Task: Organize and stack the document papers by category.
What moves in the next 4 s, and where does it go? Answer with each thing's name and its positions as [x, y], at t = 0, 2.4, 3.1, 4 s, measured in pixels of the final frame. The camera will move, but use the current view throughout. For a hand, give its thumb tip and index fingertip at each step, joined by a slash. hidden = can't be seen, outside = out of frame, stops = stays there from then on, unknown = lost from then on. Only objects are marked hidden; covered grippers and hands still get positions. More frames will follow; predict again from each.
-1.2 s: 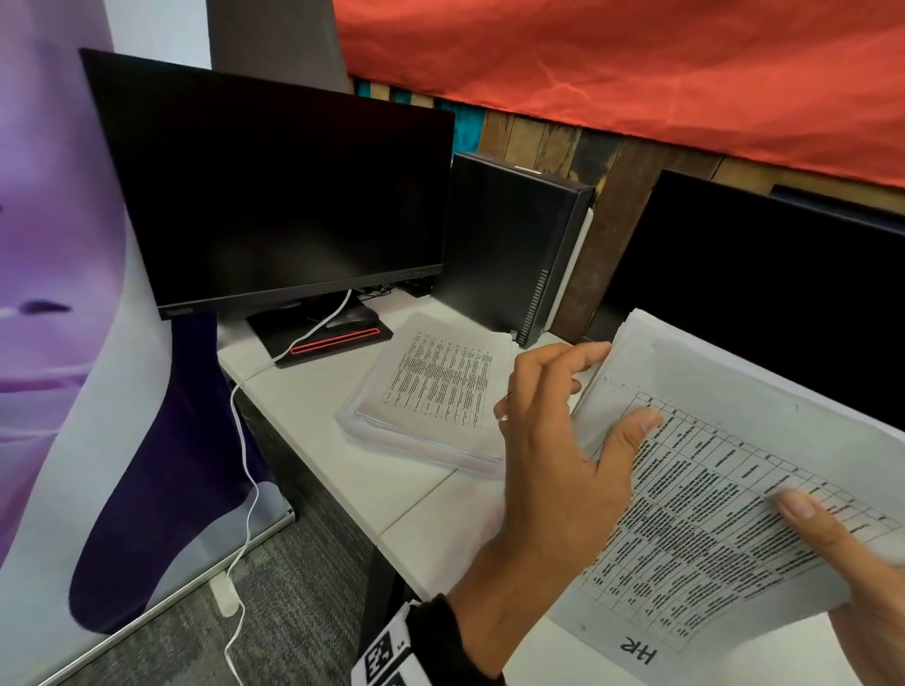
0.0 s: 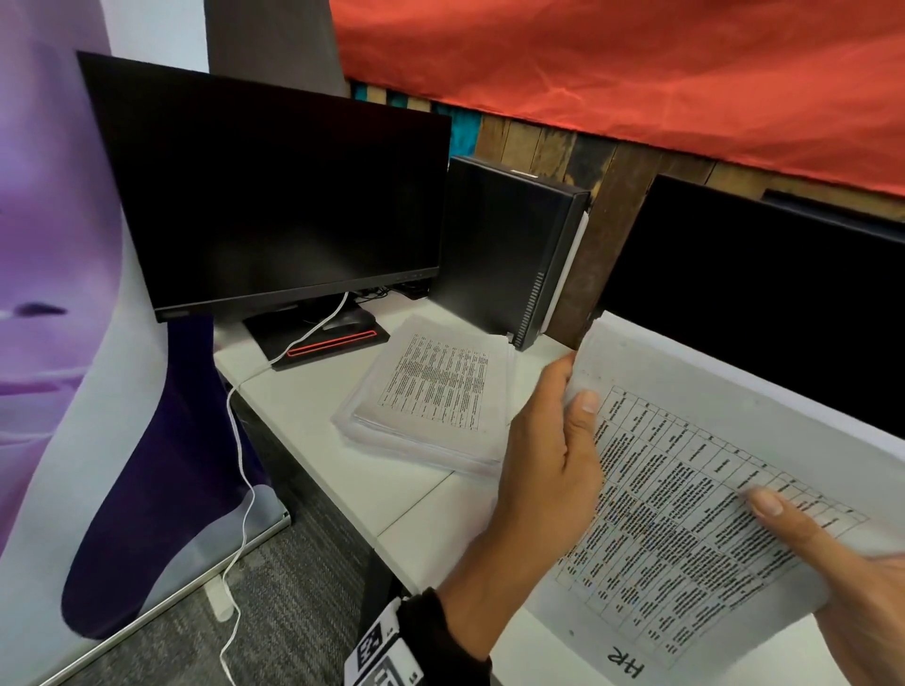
paper stack labeled HR: hidden [719, 498] [729, 457] [735, 494]

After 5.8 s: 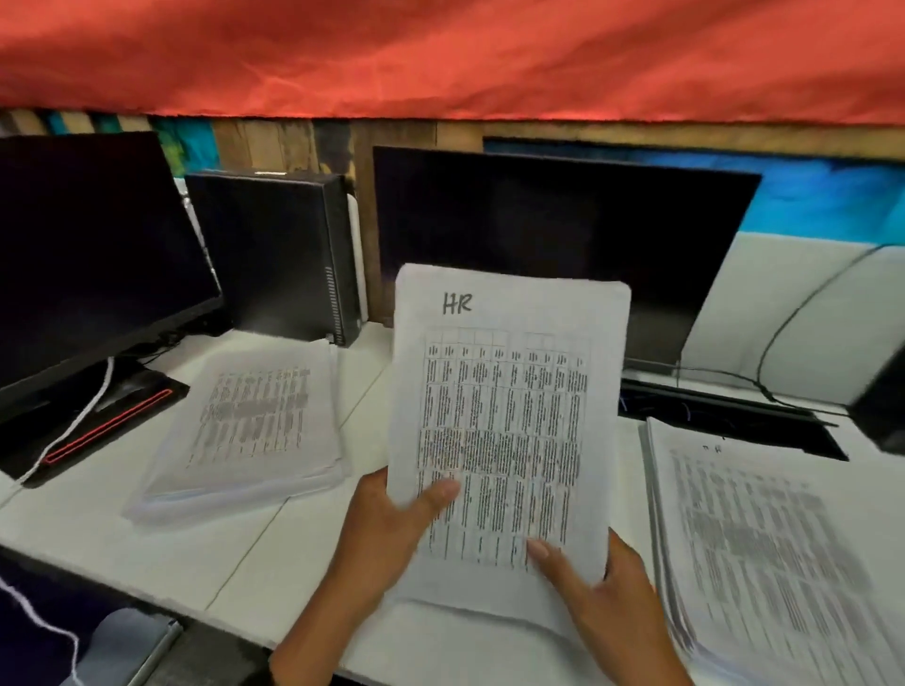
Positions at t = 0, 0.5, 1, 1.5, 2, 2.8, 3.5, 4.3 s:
paper stack labeled HR: [502, 446] [883, 494] [830, 520] [808, 513] [858, 483] [709, 502] stops
unlabeled stack of printed papers: [252, 420] [252, 420] [252, 420] [252, 420] [252, 420] [252, 420] [252, 420] [299, 440]
left hand: [461, 476]/[444, 460] [694, 531]/[698, 505] [711, 579]/[708, 569] [745, 570]/[653, 494] [742, 474]/[642, 442] [649, 462]/[600, 441] [233, 493]/[188, 475] [230, 496]/[196, 514]
right hand: [532, 548]/[544, 525] [877, 595]/[873, 587] [860, 626]/[869, 620] [867, 636]/[858, 631] [868, 544]/[871, 521] [698, 440]/[709, 419] [331, 436]/[347, 447] [345, 472]/[352, 462]

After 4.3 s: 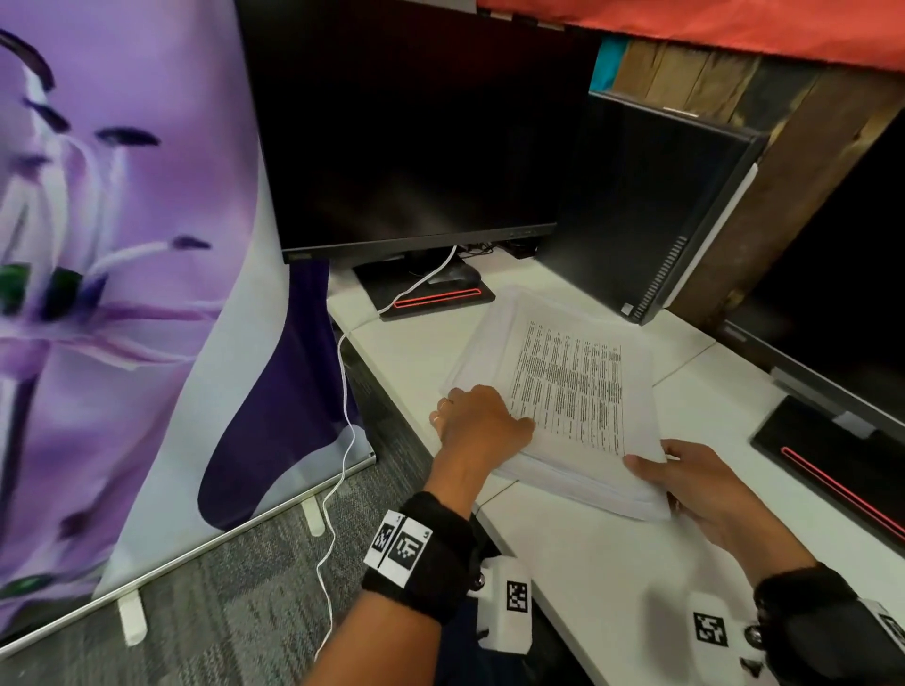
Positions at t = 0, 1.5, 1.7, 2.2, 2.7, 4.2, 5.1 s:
unlabeled stack of printed papers: [563, 393] [904, 533] [893, 568] outside outside [878, 580] [875, 553]
left hand: [530, 420]/[496, 417] outside/[893, 436] outside outside outside outside outside/[875, 456]
right hand: [625, 461]/[629, 453] outside outside outside outside outside outside

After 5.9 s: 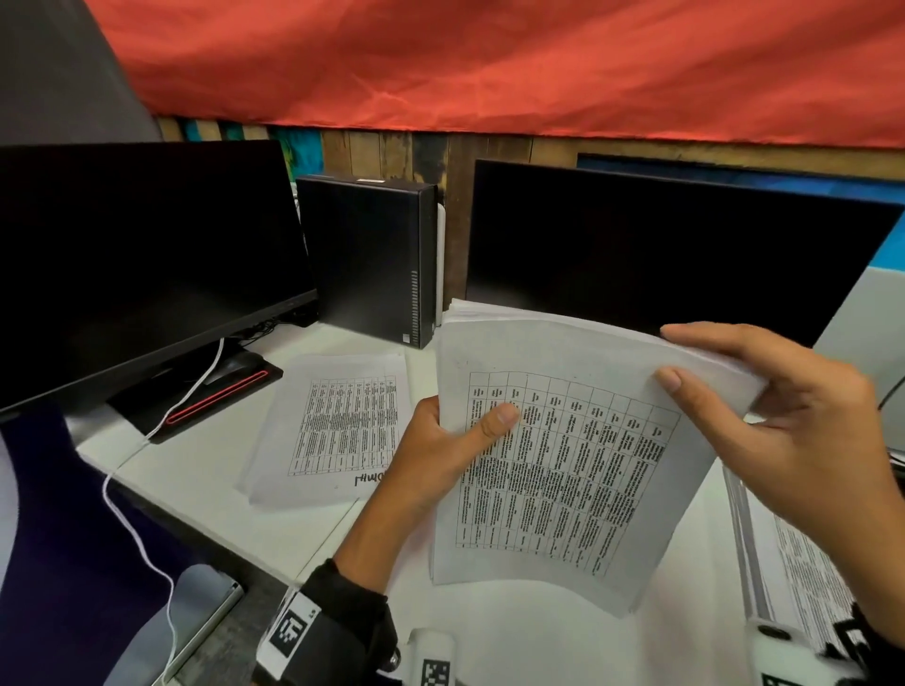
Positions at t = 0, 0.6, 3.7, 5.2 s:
left hand: [522, 406]/[480, 393] [520, 398]/[446, 332] unknown
right hand: [667, 382]/[674, 331] [645, 426]/[640, 392] unknown

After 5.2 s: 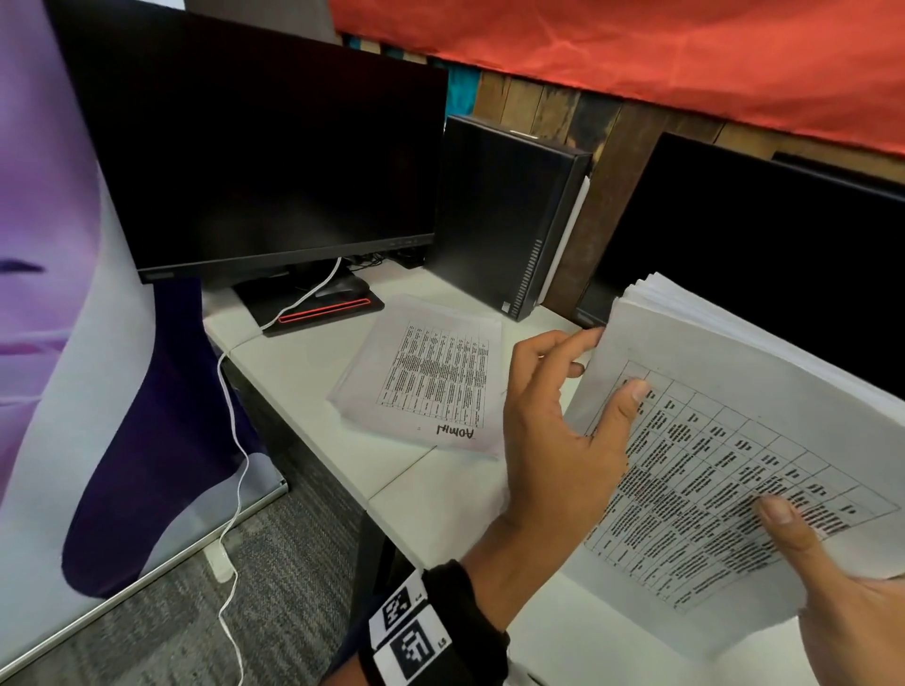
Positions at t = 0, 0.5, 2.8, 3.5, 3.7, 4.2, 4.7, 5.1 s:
unlabeled stack of printed papers: hidden hidden hidden [771, 497] [796, 477] [775, 488] [746, 473] [726, 480]

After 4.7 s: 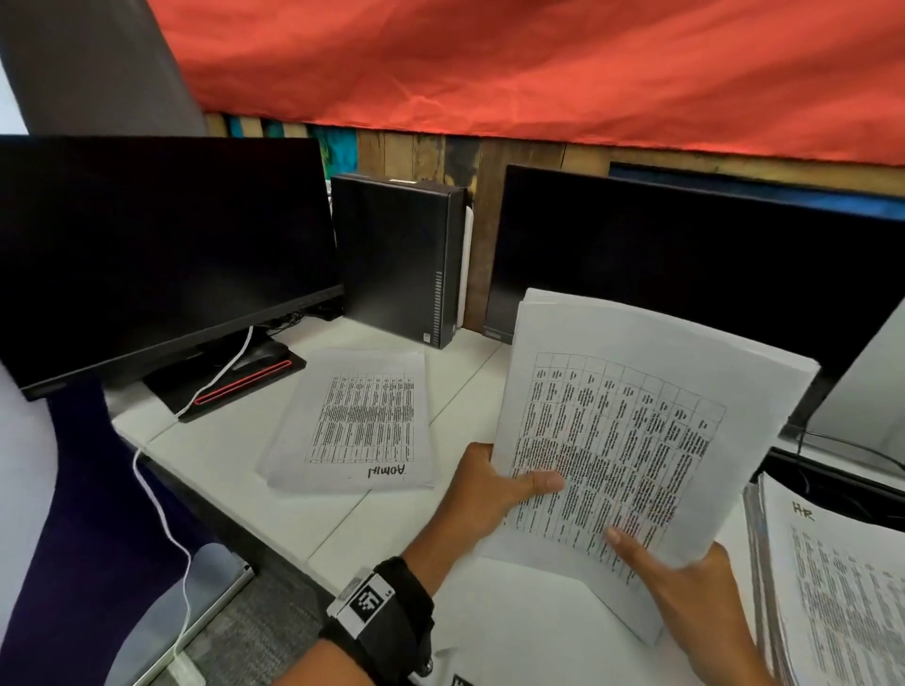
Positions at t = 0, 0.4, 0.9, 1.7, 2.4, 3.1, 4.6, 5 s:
unlabeled stack of printed papers: [622, 446] [614, 455] outside outside outside [896, 670] hidden hidden
paper stack labeled ADMIN: [358, 420] [358, 420] [358, 420] [358, 420] [358, 420] [358, 420] [371, 418] [397, 437]
left hand: [565, 481]/[533, 455] [574, 497]/[548, 469] [810, 594]/[812, 571] outside/[795, 632] outside/[774, 586] [833, 539]/[816, 520] [317, 471]/[276, 449] [324, 484]/[308, 482]
right hand: [608, 537]/[633, 514] [625, 563]/[633, 550] outside outside outside outside [400, 441]/[415, 448] [440, 465]/[438, 468]

